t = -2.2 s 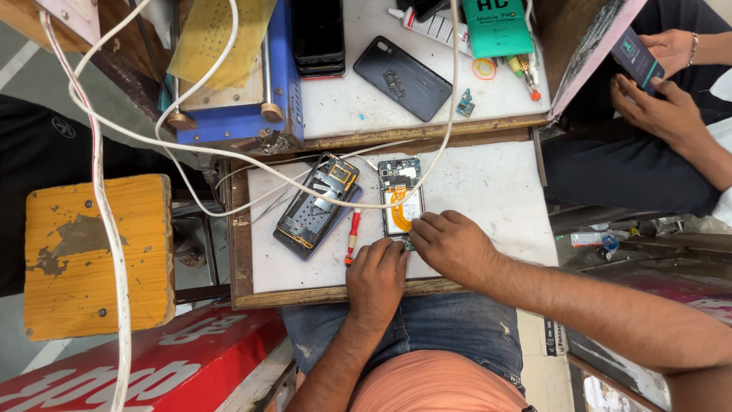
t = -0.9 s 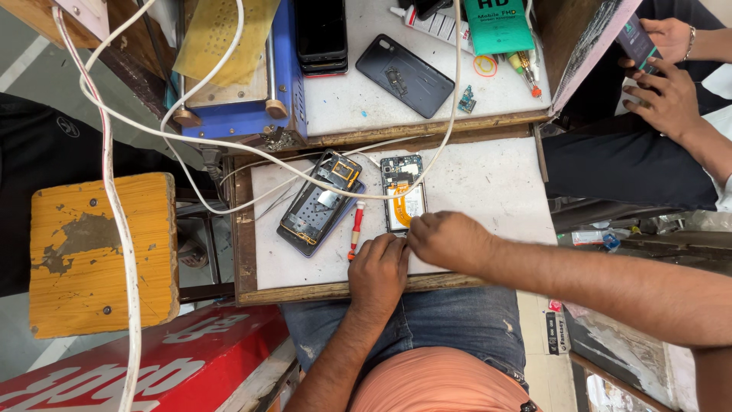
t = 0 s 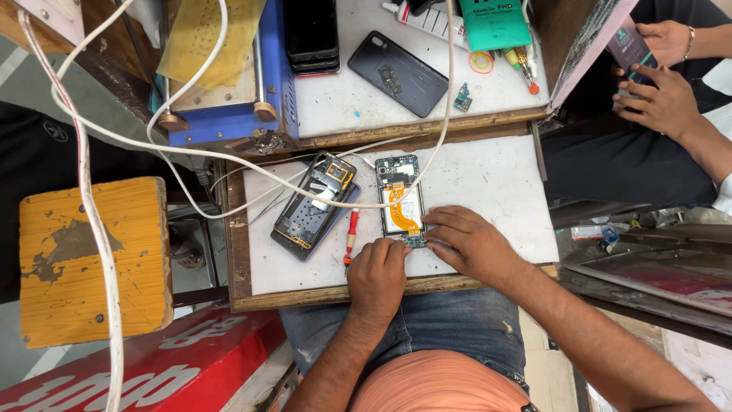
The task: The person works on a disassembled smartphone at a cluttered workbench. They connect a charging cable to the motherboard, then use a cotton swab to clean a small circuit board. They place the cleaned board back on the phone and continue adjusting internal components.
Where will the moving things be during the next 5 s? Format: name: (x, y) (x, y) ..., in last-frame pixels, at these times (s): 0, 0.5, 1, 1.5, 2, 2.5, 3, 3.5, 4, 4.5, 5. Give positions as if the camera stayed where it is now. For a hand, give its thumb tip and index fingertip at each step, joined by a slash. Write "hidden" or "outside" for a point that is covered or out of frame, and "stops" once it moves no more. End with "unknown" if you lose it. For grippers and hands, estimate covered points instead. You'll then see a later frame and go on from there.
small teal circuit board: (414, 240) (415, 242) (418, 241) (415, 243) (409, 241) (398, 240) hidden hidden hidden hidden (416, 236)
left hand: (411, 249)/(401, 248) (415, 251)/(400, 239) (408, 253)/(411, 241) (401, 244)/(402, 235) (400, 251)/(399, 233) (386, 250)/(382, 239) (293, 239)/(285, 230) (259, 201)/(252, 191) (302, 165)/(295, 153) (405, 252)/(398, 241) (409, 248)/(398, 243)
right hand: (431, 249)/(430, 236) (426, 254)/(429, 236) (424, 251)/(427, 234) (419, 252)/(426, 235) (409, 251)/(414, 228) (410, 250)/(415, 230) (420, 249)/(407, 224) (421, 247)/(407, 222) (420, 243)/(406, 220) (425, 240)/(411, 217) (444, 232)/(423, 211)

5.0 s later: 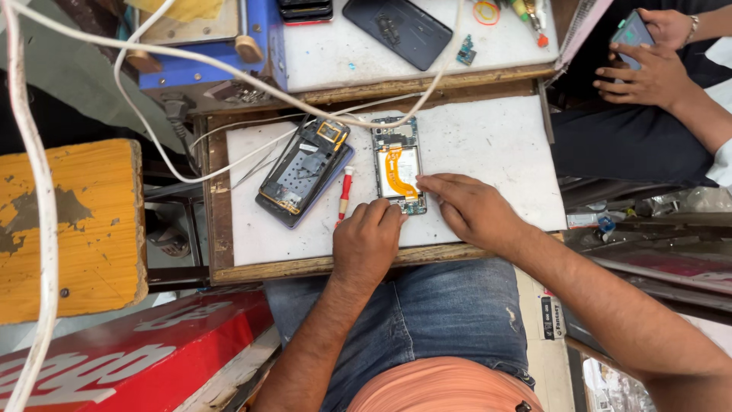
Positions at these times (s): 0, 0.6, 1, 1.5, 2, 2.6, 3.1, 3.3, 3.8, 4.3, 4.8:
left hand: (406, 220)/(394, 215) (404, 216)/(391, 208) (404, 217)/(389, 207) (402, 221)/(392, 209) (412, 219)/(395, 210) (407, 213)/(403, 198) (415, 209)/(405, 202) (406, 204)/(403, 200) (403, 209)/(407, 196) (395, 200)/(402, 176) (382, 198)/(400, 168)
right hand: (443, 202)/(421, 179) (428, 213)/(422, 201) (428, 212)/(423, 201) (416, 211)/(415, 190) (423, 208)/(418, 191) (439, 213)/(429, 202) (445, 221)/(431, 204) (443, 222)/(430, 203) (448, 217)/(434, 197) (432, 218)/(421, 194) (416, 209)/(407, 185)

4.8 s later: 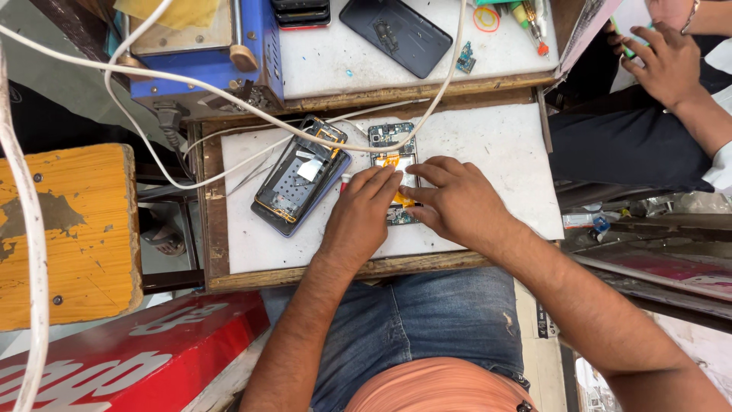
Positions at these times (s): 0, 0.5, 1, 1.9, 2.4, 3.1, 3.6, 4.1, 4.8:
left hand: (379, 203)/(397, 174) (380, 204)/(388, 178) (391, 218)/(390, 208) (401, 232)/(392, 222) (394, 228)/(393, 228) (395, 216)/(393, 205) (392, 215)/(391, 209) (404, 221)/(391, 220) (397, 224)/(391, 219)
right hand: (413, 216)/(404, 192) (427, 210)/(410, 187) (419, 180)/(418, 169) (411, 189)/(405, 180) (407, 189)/(402, 179) (406, 181)/(401, 170) (408, 180)/(402, 169) (410, 182)/(404, 177) (410, 181)/(405, 176)

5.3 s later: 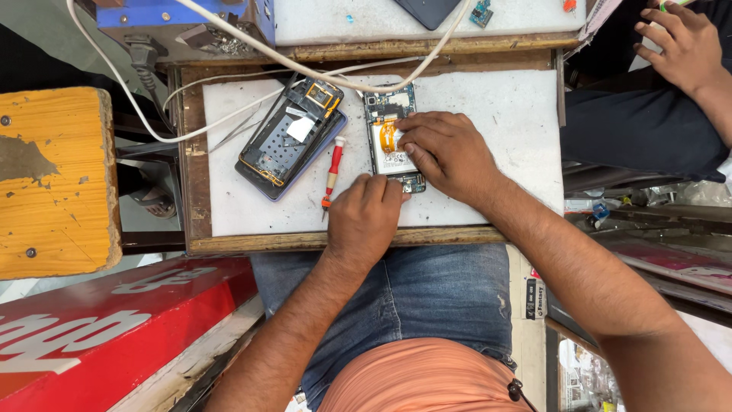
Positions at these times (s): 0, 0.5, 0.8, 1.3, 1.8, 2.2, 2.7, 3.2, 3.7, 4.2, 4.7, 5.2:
small teal circuit board: (413, 183) (413, 183) (412, 183) (411, 183) (411, 184) (410, 186) (418, 172) (425, 157) (433, 143) (427, 156) (493, 87) (495, 104)
small teal circuit board: (482, 14) (482, 14) (482, 14) (482, 14) (482, 14) (482, 14) (482, 14) (482, 14) (482, 14) (482, 14) (482, 14) outside
left hand: (411, 197)/(391, 196) (410, 192)/(389, 186) (410, 192)/(391, 184) (410, 191)/(389, 185) (410, 195)/(394, 188) (413, 200)/(399, 191) (418, 191)/(404, 191) (427, 167)/(414, 165) (427, 129)/(416, 138) (423, 150)/(422, 145) (493, 108)/(505, 89) (490, 13)/(476, 8)
right hand: (408, 149)/(405, 145) (409, 148)/(405, 145) (409, 148)/(405, 145) (409, 148)/(405, 145) (409, 148)/(403, 143) (409, 148)/(404, 143) (409, 147)/(403, 142) (412, 150)/(403, 130) (443, 149)/(428, 125) (438, 161)/(430, 144) (450, 203)/(435, 193) (485, 196)/(465, 185)

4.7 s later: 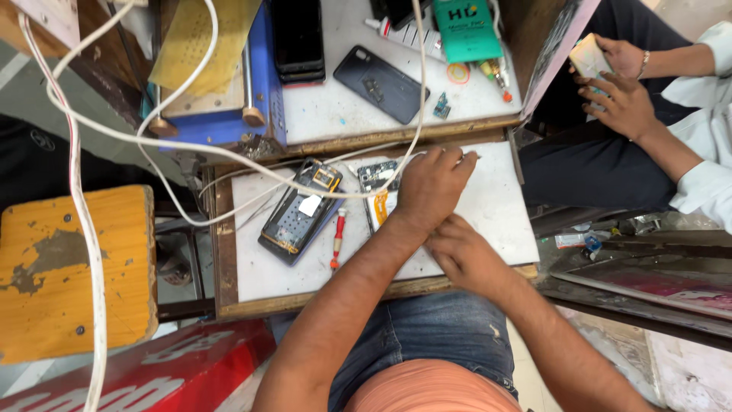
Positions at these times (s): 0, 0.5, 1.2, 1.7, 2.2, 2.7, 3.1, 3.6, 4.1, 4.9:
small teal circuit board: (441, 106) (446, 97) (421, 238) (413, 230) (455, 213) (466, 228) (479, 232) (478, 215) (454, 215) (460, 217)
white cleaning brush: (503, 70) (503, 70) (503, 70) (503, 70) (503, 70) (486, 109) (472, 141) (454, 182) (437, 226) (451, 243)
left hand: (465, 173)/(471, 158) (452, 103)/(440, 99) (411, 239)/(415, 235) (425, 233)/(416, 227) (387, 101)/(383, 87) (515, 65)/(507, 55) (510, 49)/(509, 50) (429, 206)/(427, 192) (408, 259)/(407, 238) (419, 276)/(421, 253)
right hand: (441, 254)/(427, 246) (469, 245)/(450, 238) (436, 251)/(421, 226) (467, 207)/(432, 198) (471, 209)/(461, 184) (497, 210)/(469, 192) (523, 203)/(490, 193) (512, 192)/(484, 186) (480, 184)/(459, 184) (507, 181)/(466, 173)

